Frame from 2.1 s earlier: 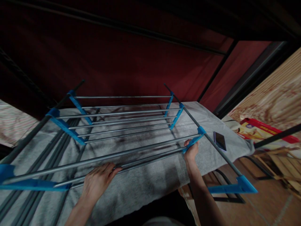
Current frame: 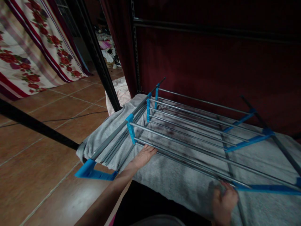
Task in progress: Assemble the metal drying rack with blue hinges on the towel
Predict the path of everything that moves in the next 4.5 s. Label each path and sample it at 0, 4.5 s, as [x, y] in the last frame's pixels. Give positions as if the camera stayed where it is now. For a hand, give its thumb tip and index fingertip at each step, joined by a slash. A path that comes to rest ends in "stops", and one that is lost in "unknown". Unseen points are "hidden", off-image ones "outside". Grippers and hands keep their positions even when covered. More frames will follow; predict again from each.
metal drying rack with blue hinges: [188, 138] [185, 131]
gray metal rod: [181, 159] [175, 154]
left hand: [153, 155]/[158, 153] [139, 141]/[134, 137]

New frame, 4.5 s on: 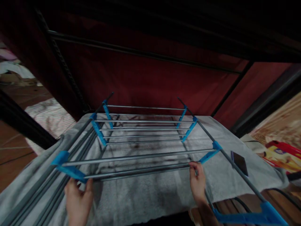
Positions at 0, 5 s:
gray metal rod: [141, 170] [163, 180]
right hand: [193, 168]/[190, 166] [184, 170]/[180, 170]

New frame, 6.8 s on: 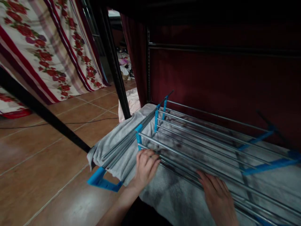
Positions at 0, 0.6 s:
left hand: [158, 160]/[159, 156] [137, 132]/[143, 140]

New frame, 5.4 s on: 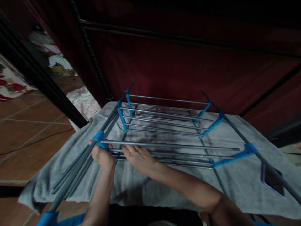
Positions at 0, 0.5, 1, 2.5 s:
gray metal rod: [162, 154] [170, 152] [169, 152] [169, 155]
left hand: [90, 140]/[107, 143] [93, 139]/[108, 146] [95, 138]/[107, 146] [98, 140]/[111, 145]

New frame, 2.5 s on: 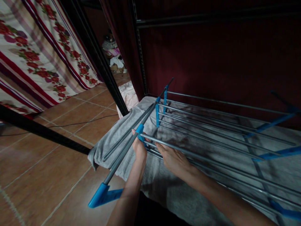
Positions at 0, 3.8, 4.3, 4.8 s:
metal drying rack with blue hinges: [202, 139] [194, 137] [205, 142] [207, 145]
gray metal rod: [200, 165] [191, 155] [204, 163] [202, 161]
right hand: [165, 152]/[154, 142] [279, 219]/[277, 215] [200, 182]/[192, 169] [172, 158]/[165, 146]

